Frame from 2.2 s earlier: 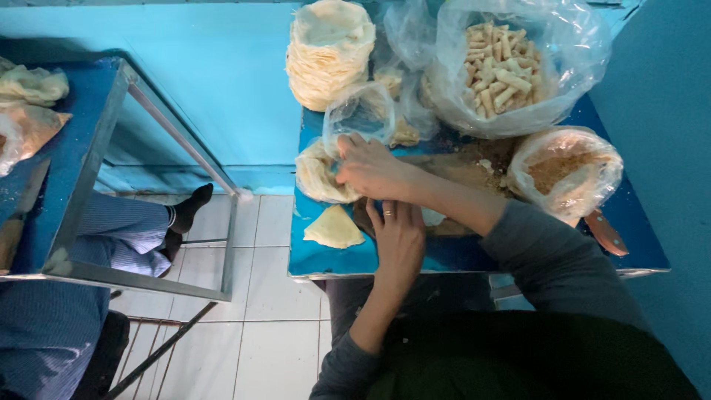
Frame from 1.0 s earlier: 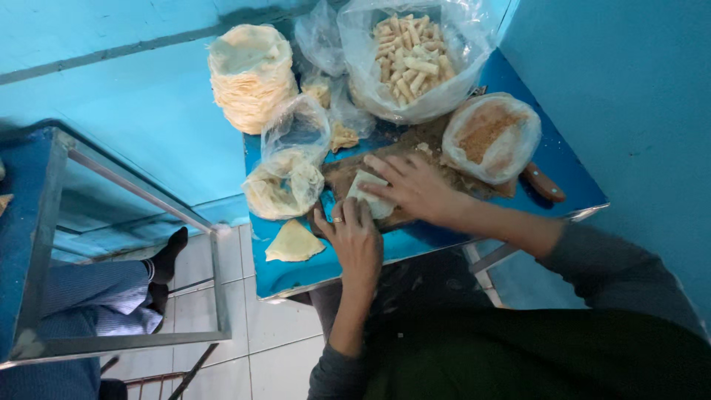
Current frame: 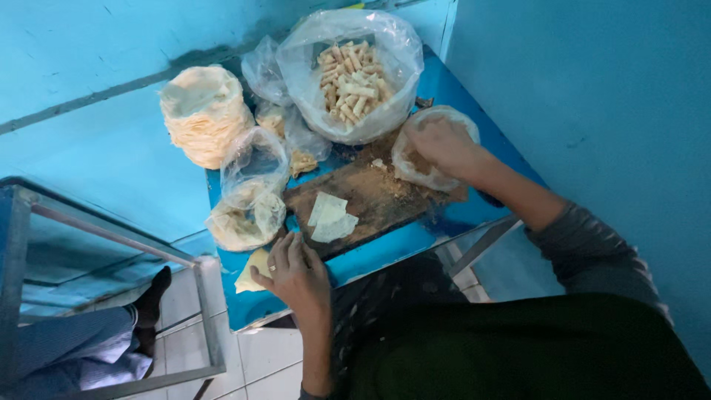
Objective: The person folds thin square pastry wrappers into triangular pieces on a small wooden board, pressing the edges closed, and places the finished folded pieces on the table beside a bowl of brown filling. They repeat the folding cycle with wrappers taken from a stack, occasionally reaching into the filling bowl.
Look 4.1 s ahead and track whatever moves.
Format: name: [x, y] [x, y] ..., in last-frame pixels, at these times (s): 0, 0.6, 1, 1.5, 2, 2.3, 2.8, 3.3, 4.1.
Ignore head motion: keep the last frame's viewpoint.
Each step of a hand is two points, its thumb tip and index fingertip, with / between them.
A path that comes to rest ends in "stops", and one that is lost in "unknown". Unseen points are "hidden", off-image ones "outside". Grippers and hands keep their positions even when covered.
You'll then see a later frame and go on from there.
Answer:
left hand: [307, 247]/[298, 235] [315, 243]/[306, 240] [319, 241]/[312, 240] [316, 239]/[312, 241] [323, 236]/[319, 235] stops
right hand: [432, 148]/[418, 130] [417, 153]/[430, 135] [327, 234]/[327, 224] [357, 216]/[354, 203] [352, 222]/[351, 207] [359, 220]/[354, 201] [346, 228]/[349, 202] [338, 233]/[333, 215] [337, 226]/[334, 209]

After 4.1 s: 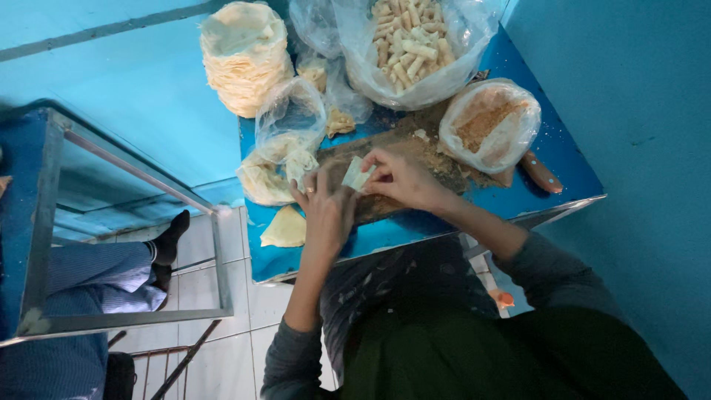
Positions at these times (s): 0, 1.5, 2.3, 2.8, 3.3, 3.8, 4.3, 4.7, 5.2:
thin pale pastry wrapper: [358, 174] [357, 172] [357, 169] [360, 169] [358, 165] [365, 164] [360, 165] [383, 150] [438, 15]
left hand: [356, 197]/[351, 193] [356, 197]/[358, 189] [359, 190]/[358, 184] [357, 188]/[357, 182] [353, 178]/[353, 170] [328, 199]/[323, 184] [356, 195]/[346, 174] [360, 194]/[345, 179] [344, 192]/[331, 182]
right hand: [367, 192]/[367, 173] [368, 187]/[371, 177] [369, 181]/[367, 167] [374, 179]/[372, 164] [365, 172]/[365, 167] [364, 148]/[361, 141] [376, 183]/[367, 162] [396, 158]/[388, 135] [443, 22]/outside

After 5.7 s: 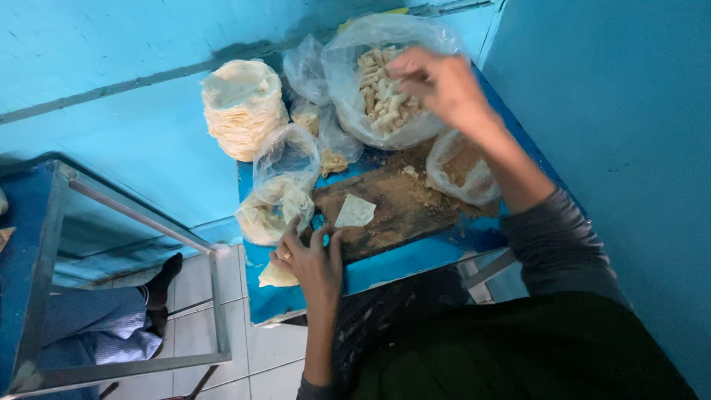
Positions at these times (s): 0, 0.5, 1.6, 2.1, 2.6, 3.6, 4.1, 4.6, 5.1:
left hand: [339, 235]/[327, 228] [341, 225]/[331, 215] [339, 220]/[333, 218] [337, 222]/[329, 214] [337, 221]/[332, 217] [340, 216]/[339, 202] [345, 210]/[345, 196] [349, 212]/[341, 210] [346, 223]/[346, 214]
right hand: [400, 86]/[391, 70] [450, 174]/[445, 164] [357, 224]/[350, 210] [433, 161]/[442, 148] [450, 166]/[449, 155] [368, 206]/[369, 187] [368, 205]/[372, 185] [353, 207]/[356, 189] [364, 210]/[367, 194]

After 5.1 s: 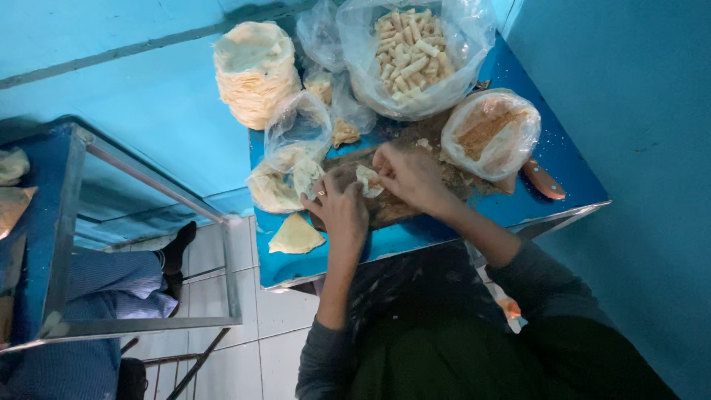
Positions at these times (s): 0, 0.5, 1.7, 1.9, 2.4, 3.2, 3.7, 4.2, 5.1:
left hand: [358, 194]/[359, 185] [365, 190]/[355, 181] [357, 194]/[357, 184] [362, 190]/[356, 179] [360, 179]/[352, 173] [361, 183]/[360, 173] [357, 181]/[352, 172] [356, 188]/[355, 185] [365, 192]/[358, 187]
right hand: [377, 181]/[381, 165] [377, 182]/[382, 159] [379, 189]/[368, 166] [379, 195]/[370, 172] [369, 175]/[370, 159] [369, 176]/[373, 154] [370, 178]/[368, 167] [375, 184]/[374, 176] [380, 193]/[381, 183]

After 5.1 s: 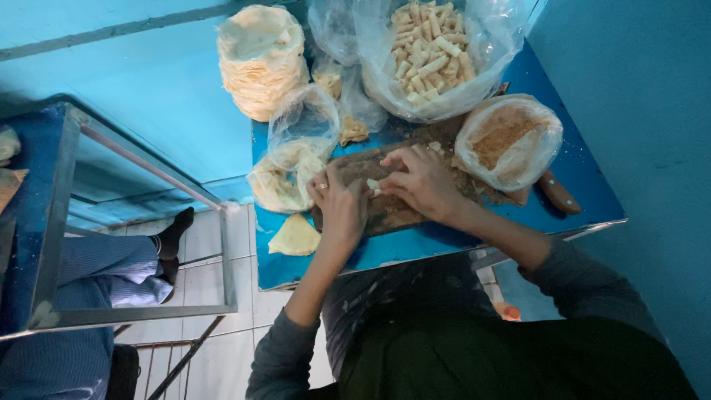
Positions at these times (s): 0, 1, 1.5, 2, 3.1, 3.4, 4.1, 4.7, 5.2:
thin pale pastry wrapper: [374, 187] [371, 179] [372, 172] hidden hidden hidden hidden hidden hidden
triangular stack of pastry wrappers: [294, 238] [294, 238] [294, 238] [294, 238] [294, 238] [294, 238] [294, 238] [294, 238] [313, 236]
knife with wooden handle: [557, 191] [557, 191] [557, 191] [557, 191] [416, 211] [428, 204] [479, 192] [482, 247] [592, 160]
left hand: [370, 193]/[362, 187] [342, 164]/[333, 153] [345, 205]/[336, 196] [329, 235]/[320, 226] [299, 235]/[276, 230] [301, 235]/[276, 231] [302, 237]/[273, 234] [305, 238]/[277, 238] [303, 239]/[280, 236]
right hand: [386, 195]/[387, 185] [375, 167]/[371, 154] [373, 173]/[370, 160] [565, 143]/[586, 85] [452, 239]/[435, 217] [468, 245]/[456, 219] [496, 234]/[489, 208] [483, 246]/[482, 217] [604, 208]/[623, 185]

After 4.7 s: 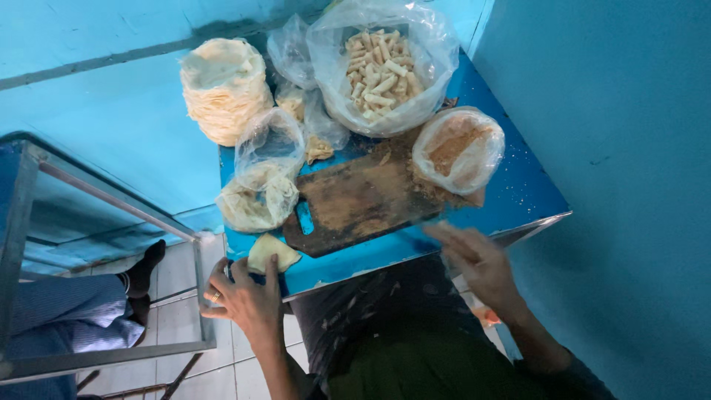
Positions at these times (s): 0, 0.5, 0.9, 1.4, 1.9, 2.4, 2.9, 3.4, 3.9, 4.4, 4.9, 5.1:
triangular stack of pastry wrappers: [272, 254] [282, 252] [311, 243] [397, 182] [433, 211] [547, 116] [452, 208] [514, 130] [562, 161] [526, 146] [381, 234] [422, 185]
knife with wooden handle: [447, 253] [533, 165] [515, 121] [467, 106] [458, 95] stops
left hand: [275, 260]/[247, 262] [274, 260]/[250, 259] [282, 267]/[263, 263] [368, 235]/[353, 222] [418, 254]/[405, 232] [393, 242]/[372, 199] [348, 272]/[332, 238] [339, 276]/[324, 248] [347, 275]/[336, 249] [352, 278]/[341, 251] [332, 271]/[315, 245] [313, 269]/[295, 246]
right hand: [448, 252]/[444, 225] [551, 208]/[562, 185] [535, 155]/[531, 130] [483, 155]/[480, 125] [488, 218]/[489, 160] [542, 138]/[552, 121] [449, 228]/[459, 217] [532, 141]/[531, 124] [547, 175]/[556, 171] [527, 155]/[536, 148] [383, 258]/[380, 241] [429, 218]/[433, 201]

